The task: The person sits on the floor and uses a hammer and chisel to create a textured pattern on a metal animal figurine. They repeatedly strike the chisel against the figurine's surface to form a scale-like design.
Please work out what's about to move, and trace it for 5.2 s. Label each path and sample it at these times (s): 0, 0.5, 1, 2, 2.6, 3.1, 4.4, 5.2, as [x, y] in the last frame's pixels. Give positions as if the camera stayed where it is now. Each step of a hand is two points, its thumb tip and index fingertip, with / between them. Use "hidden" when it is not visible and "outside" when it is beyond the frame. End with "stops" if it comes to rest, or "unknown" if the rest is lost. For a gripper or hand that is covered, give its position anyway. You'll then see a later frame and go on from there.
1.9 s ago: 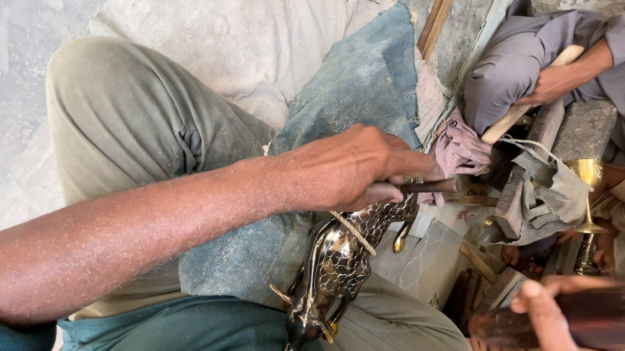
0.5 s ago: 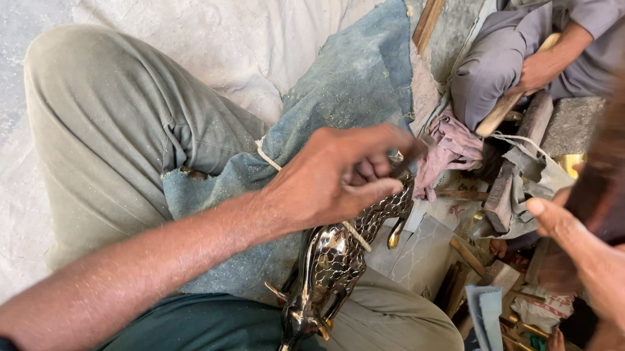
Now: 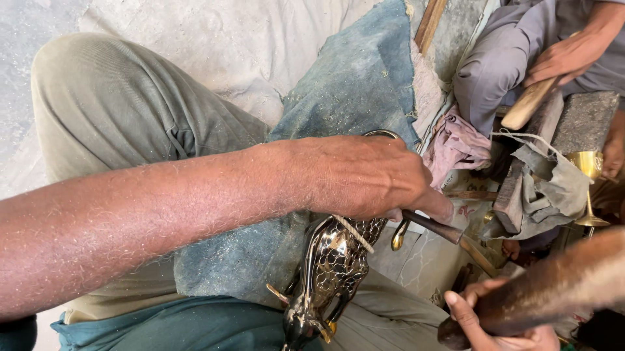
small steel chisel: [430, 225] [426, 232] [430, 227] [423, 211] [423, 220] [418, 155] [386, 144] [400, 157]
wooden mallet stick: [542, 291] [536, 326] [540, 325] [553, 319] [551, 312] [493, 267] [605, 97] [535, 187]
left hand: [403, 224]/[456, 217] [411, 201]/[443, 215] [406, 210]/[449, 218] [395, 221]/[450, 203] [393, 226]/[441, 208] [396, 179]/[418, 144] [390, 174]/[385, 135] [395, 182]/[399, 144]
right hand: [458, 298]/[484, 287] [448, 307]/[461, 300] [446, 306]/[453, 315] [477, 298]/[487, 306] [462, 308]/[470, 300] [450, 296]/[463, 276] [562, 196]/[569, 150] [563, 222]/[578, 168]

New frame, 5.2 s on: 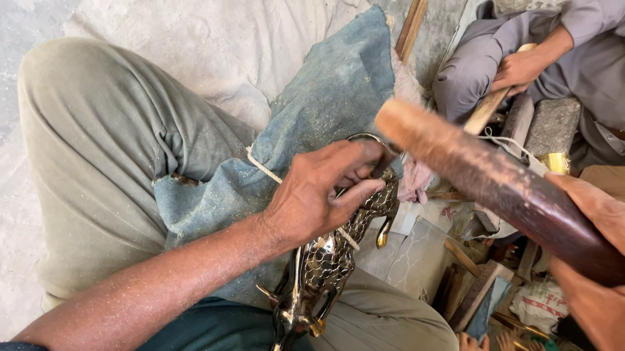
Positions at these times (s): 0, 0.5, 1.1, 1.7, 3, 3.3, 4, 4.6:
shiny brass bull figurine: [332, 250] [332, 250] [332, 250] [332, 250] [320, 232] [322, 233] [316, 216] [342, 212]
small steel chisel: [383, 164] [412, 191] [412, 200] [314, 179] [239, 298] [243, 308] [258, 321] [270, 333]
wooden mallet stick: [503, 190] [546, 281] [493, 253] [352, 291] [313, 282] [316, 280] [304, 281] [311, 307]
left hand: [379, 187]/[382, 152] [393, 212]/[429, 181] [397, 212]/[421, 193] [314, 213]/[319, 186] [262, 318]/[260, 290] [266, 323]/[267, 290] [282, 327]/[290, 303] [272, 320]/[306, 280]
right hand: [527, 220]/[538, 173] [463, 287]/[481, 285] [466, 288]/[484, 273] [328, 311]/[338, 304] [285, 302]/[295, 288] [291, 296]/[299, 283] [296, 292]/[320, 274] [311, 272]/[322, 246]

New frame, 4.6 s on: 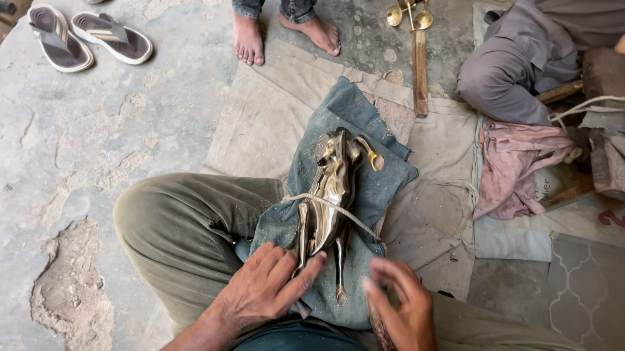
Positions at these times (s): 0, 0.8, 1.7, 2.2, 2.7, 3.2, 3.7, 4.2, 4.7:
shiny brass bull figurine: [330, 200] [331, 207] [314, 231] [319, 230] [345, 223] [338, 222] stops
small steel chisel: [301, 307] [267, 268] [283, 200] [286, 194] [329, 167] [311, 184] [298, 186] [351, 226] [357, 198]
wooden mallet stick: [381, 324] hidden hidden hidden hidden hidden hidden [382, 331] [455, 321]
left hand: [308, 303]/[318, 259] [300, 258]/[297, 228] [284, 204]/[290, 182] [287, 198]/[297, 177] [325, 176]/[337, 156] [303, 194]/[319, 164] [302, 185]/[309, 168] [340, 240]/[351, 221] [351, 220]/[366, 191]
right hand: [369, 284]/[378, 261] [327, 250]/[367, 199] [326, 270]/[357, 220] [322, 283]/[353, 221] [326, 271]/[372, 222] [326, 280]/[359, 229] [329, 283]/[361, 232] [374, 345]/[398, 313] [464, 317]/[444, 306]

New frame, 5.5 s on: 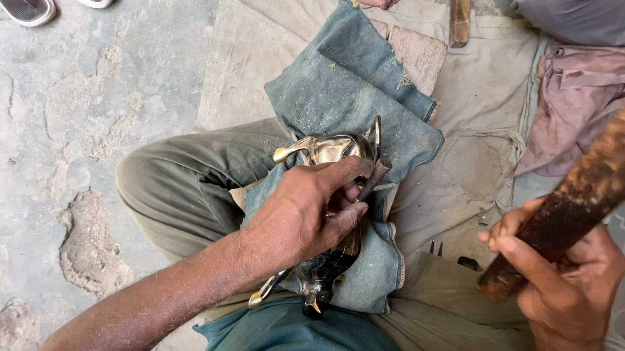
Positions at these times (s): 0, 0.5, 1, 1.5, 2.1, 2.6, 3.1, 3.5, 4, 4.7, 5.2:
small steel chisel: [374, 179] [385, 190] [403, 224] [398, 210] [373, 187] [353, 184] [378, 194] [376, 186] [390, 197] [402, 254] [397, 270]
wooden mallet stick: [559, 214] [456, 197] [495, 259] [516, 222] [458, 172] [435, 136] [550, 165] [521, 158] [457, 211] [482, 309] [457, 331]
left hand: [356, 210]/[372, 176] [363, 216]/[389, 180] [376, 226]/[414, 209] [360, 232]/[402, 201] [353, 218]/[368, 188] [346, 218]/[345, 188] [357, 220]/[376, 183] [360, 217]/[376, 182] [366, 221]/[389, 191] [367, 249]/[416, 249] [359, 251]/[411, 269]
right hand: [490, 241]/[512, 213] [462, 237]/[470, 216] [431, 276]/[445, 262] [448, 256]/[462, 238] [463, 220]/[471, 198] [470, 181]/[468, 154] [494, 197]/[516, 150] [472, 217]/[486, 191] [461, 255]/[462, 223] [424, 327]/[441, 322] [438, 328]/[455, 329]

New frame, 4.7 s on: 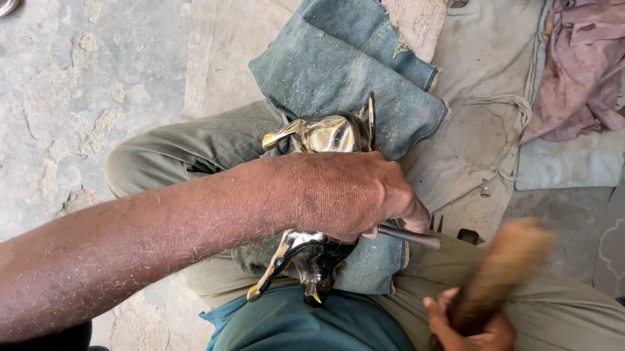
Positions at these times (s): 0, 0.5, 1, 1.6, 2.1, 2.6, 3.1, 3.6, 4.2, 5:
small steel chisel: [406, 235] [401, 253] [407, 212] [385, 181] [370, 174] [352, 169] [344, 179] [376, 186] [393, 196] [399, 238]
wooden mallet stick: [490, 283] [464, 305] [568, 293] [463, 183] [449, 159] [444, 134] [445, 144] [563, 199] [496, 210] [439, 259]
left hand: [369, 233]/[421, 229] [360, 235]/[416, 251] [377, 228]/[417, 210] [356, 215]/[382, 166] [354, 210]/[364, 179] [343, 210]/[343, 181] [339, 213]/[334, 185] [355, 211]/[374, 176] [358, 200]/[395, 183] [383, 225]/[392, 225]
right hand: [431, 304]/[448, 298] [445, 303]/[463, 303] [471, 299]/[488, 295] [468, 235]/[473, 209] [472, 207]/[473, 179] [474, 187]/[457, 127] [480, 186]/[461, 135] [510, 201]/[527, 194] [440, 265]/[451, 247] [409, 284]/[419, 279]

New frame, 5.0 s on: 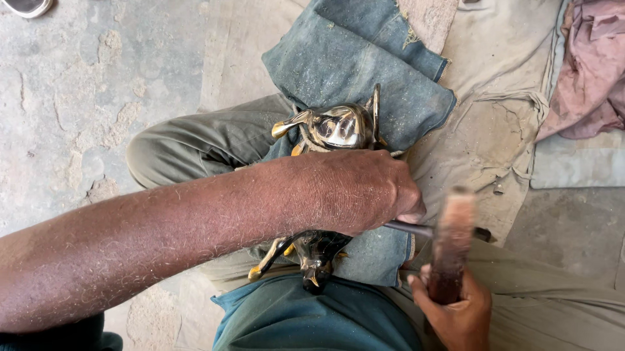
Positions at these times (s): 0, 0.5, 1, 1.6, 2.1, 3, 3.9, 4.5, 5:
small steel chisel: [408, 228] [404, 236] [404, 207] [382, 183] [357, 174] [393, 188] [405, 229] [404, 255] [316, 176]
wooden mallet stick: [450, 255] [486, 270] [468, 248] [517, 180] [461, 172] [546, 252] [492, 249] [453, 263] [539, 180]
left hand: [392, 215]/[401, 216] [386, 225]/[400, 231] [372, 195]/[416, 193] [348, 207]/[384, 166] [341, 207]/[350, 172] [357, 203]/[394, 169] [382, 221]/[397, 223] [391, 231]/[397, 236] [328, 206]/[309, 182]
right hand: [419, 280]/[429, 275] [418, 277]/[431, 276] [433, 279]/[446, 268] [478, 244]/[493, 218] [488, 215]/[488, 158] [481, 255]/[530, 212] [415, 266]/[430, 256] [410, 271]/[424, 272] [463, 241]/[496, 211]

